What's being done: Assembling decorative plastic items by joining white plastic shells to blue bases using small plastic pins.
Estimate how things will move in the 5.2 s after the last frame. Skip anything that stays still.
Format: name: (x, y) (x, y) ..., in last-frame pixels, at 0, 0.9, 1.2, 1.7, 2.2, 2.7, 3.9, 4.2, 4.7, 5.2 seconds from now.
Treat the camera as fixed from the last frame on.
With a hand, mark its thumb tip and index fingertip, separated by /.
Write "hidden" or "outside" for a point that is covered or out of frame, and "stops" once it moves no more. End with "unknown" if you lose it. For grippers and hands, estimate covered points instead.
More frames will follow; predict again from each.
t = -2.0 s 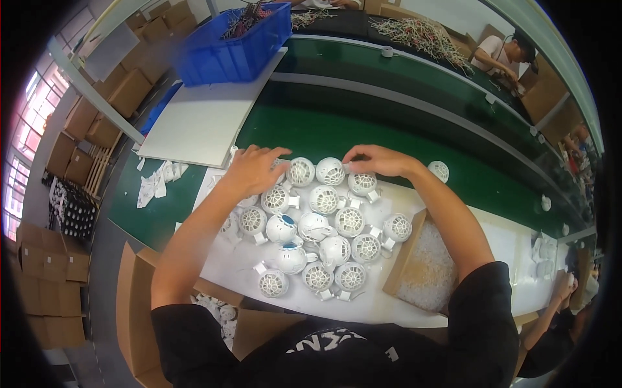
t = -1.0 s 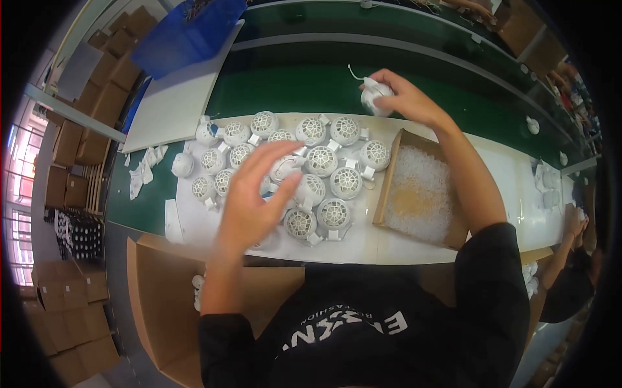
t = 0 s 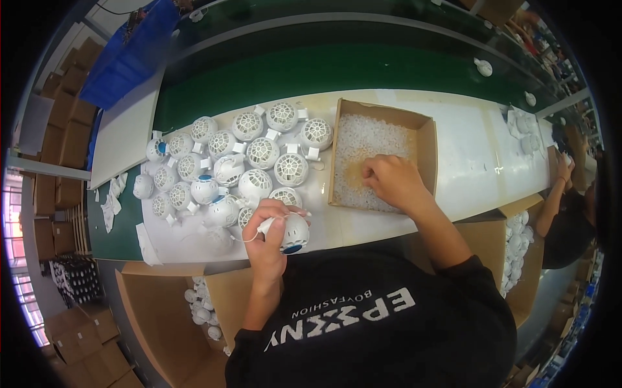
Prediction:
white plastic ball shell with blue base: (290, 233) (294, 230) (302, 227) (314, 228) (318, 233) (325, 239) (312, 240) (299, 235) (298, 230) (300, 230)
left hand: (278, 215)/(286, 217) (312, 220)/(311, 209) (323, 219)/(322, 208) (329, 225)/(315, 209) (337, 238)/(315, 213) (321, 247)/(316, 205) (282, 231)/(310, 210) (304, 227)/(303, 222) (322, 219)/(311, 212) (325, 218)/(311, 214)
right hand: (368, 175)/(369, 172) (347, 206)/(349, 199) (339, 202)/(334, 194) (337, 211)/(328, 203) (341, 227)/(333, 219) (341, 233)/(336, 225) (371, 180)/(372, 176) (377, 188)/(372, 180) (341, 221)/(337, 213) (349, 221)/(344, 212)

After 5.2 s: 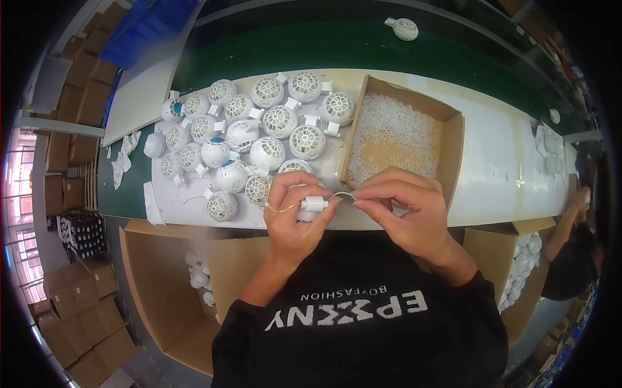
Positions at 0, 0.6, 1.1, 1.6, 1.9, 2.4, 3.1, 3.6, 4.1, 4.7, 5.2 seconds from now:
white plastic ball shell with blue base: (309, 206) (328, 212) (338, 218) (349, 224) (337, 203) (201, 281) hidden hidden hidden hidden hidden
white plastic ball shell with blue base: (172, 110) (172, 110) (172, 110) (172, 110) (172, 110) (172, 110) (176, 102) (179, 145) (300, 231) (313, 197) (326, 196)
left hand: (337, 197)/(323, 190) (347, 218)/(340, 187) (336, 210)/(340, 173) (355, 200)/(364, 184) (337, 207)/(334, 180) (178, 275)/(169, 269) (184, 99)/(170, 93) (152, 131)/(158, 116) (274, 212)/(294, 211) (306, 177)/(310, 177) (330, 181)/(329, 181)
right hand: (361, 204)/(358, 193) (355, 203)/(351, 193) (352, 211)/(350, 202) (372, 205)/(376, 197) (355, 210)/(358, 202) (382, 174)/(382, 165) (374, 173)/(375, 168) (375, 176)/(376, 172) (389, 156)/(389, 156) (394, 153)/(393, 149) (388, 165)/(388, 160)

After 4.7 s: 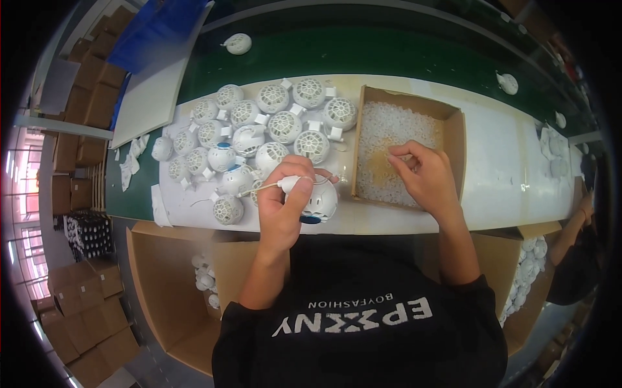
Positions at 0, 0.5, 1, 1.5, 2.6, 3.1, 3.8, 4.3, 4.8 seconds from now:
white plastic ball shell with blue base: (315, 201) (327, 200) (333, 199) (341, 198) (349, 232) (317, 236) (315, 223) (317, 216) (312, 213)
left hand: (307, 181)/(311, 181) (331, 185)/(330, 185) (346, 189)/(342, 185) (360, 193)/(356, 173) (356, 215)/(355, 194) (283, 210)/(323, 203) (306, 207)/(312, 204) (336, 212)/(327, 206) (333, 209)/(323, 198)
right hand: (395, 157)/(394, 154) (389, 169)/(389, 164) (389, 187)/(382, 174) (374, 194)/(368, 184) (384, 203)/(382, 190) (385, 173)/(386, 168) (386, 175)/(386, 171) (368, 198)/(359, 188) (363, 205)/(353, 198)

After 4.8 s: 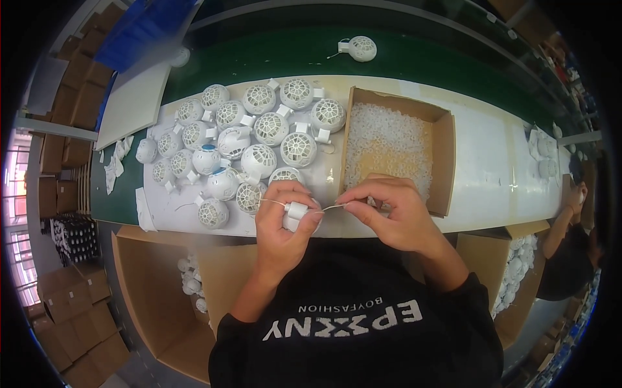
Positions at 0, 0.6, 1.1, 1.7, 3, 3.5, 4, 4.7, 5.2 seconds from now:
white plastic ball shell with blue base: (300, 216) (327, 238) (324, 231) (192, 294) hidden hidden hidden hidden hidden
white lattice plastic ball shell: hidden hidden hidden hidden (276, 251) (310, 256) (314, 258) (337, 259) (299, 243)
left hand: (321, 212)/(312, 201) (330, 220)/(338, 196) (328, 223)/(327, 190) (173, 280)/(157, 272) (254, 240)/(266, 204) (312, 250)/(321, 225) (319, 248)/(324, 212) (331, 228)/(352, 202) (273, 221)/(298, 190)
right hand: (352, 208)/(343, 201) (350, 212)/(343, 204) (352, 220)/(342, 208) (373, 176)/(376, 172) (368, 186)/(361, 177) (348, 225)/(340, 214) (337, 233)/(331, 225) (362, 233)/(357, 225) (384, 176)/(382, 166)

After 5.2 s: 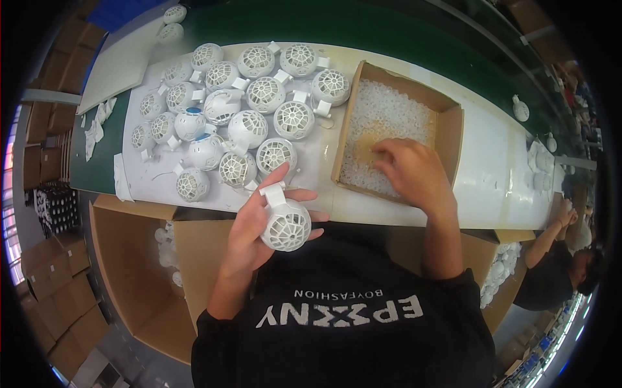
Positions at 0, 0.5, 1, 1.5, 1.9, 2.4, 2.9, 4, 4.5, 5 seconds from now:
white lattice plastic ball shell: (286, 225) (282, 227) (285, 211) (309, 193) (306, 184) (302, 189) (313, 190) (285, 223) (160, 249) hidden
left hand: (259, 199)/(288, 165) (233, 197)/(275, 186) (250, 181)/(275, 181) (299, 178)/(309, 174) (324, 183)/(328, 176) (320, 190)/(325, 185) (329, 185)/(323, 148) (304, 216)/(273, 163) (160, 234)/(144, 223) (162, 205)/(141, 197)
right hand: (383, 159)/(382, 148) (375, 167)/(375, 161) (374, 155)/(374, 149) (373, 157)/(370, 152) (369, 174)/(358, 161) (359, 182)/(351, 175) (349, 195)/(346, 181) (346, 205)/(342, 184) (370, 158)/(371, 153) (385, 156)/(385, 147)

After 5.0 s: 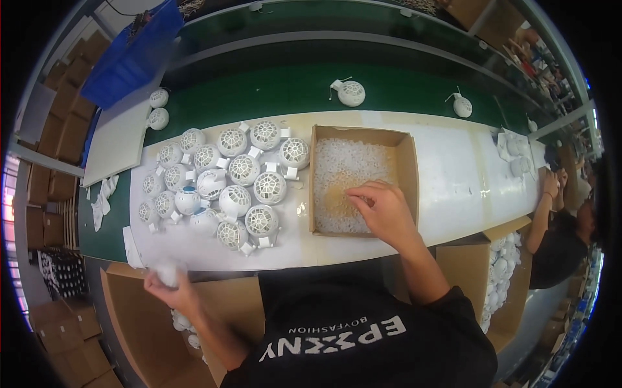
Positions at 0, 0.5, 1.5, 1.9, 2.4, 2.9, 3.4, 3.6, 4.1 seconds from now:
white plastic ball shell with blue base: (169, 274) (272, 280) (287, 281) (296, 279) (292, 279) (304, 291) (303, 286) (307, 291) (314, 286)
left hand: (173, 268)/(153, 261) (236, 263)/(270, 232) (274, 269)/(286, 250) (287, 270)/(289, 251) (310, 281)/(292, 266) (290, 276)/(303, 264) (326, 290)/(307, 276) (315, 294)/(307, 275) (317, 276)/(312, 262)
right hand: (353, 199)/(351, 192) (326, 231)/(321, 221) (308, 249)/(302, 243) (305, 257)/(303, 251) (313, 267)/(311, 259) (321, 266)/(319, 265) (331, 275)/(331, 267) (332, 278)/(332, 270) (336, 265)/(334, 260)

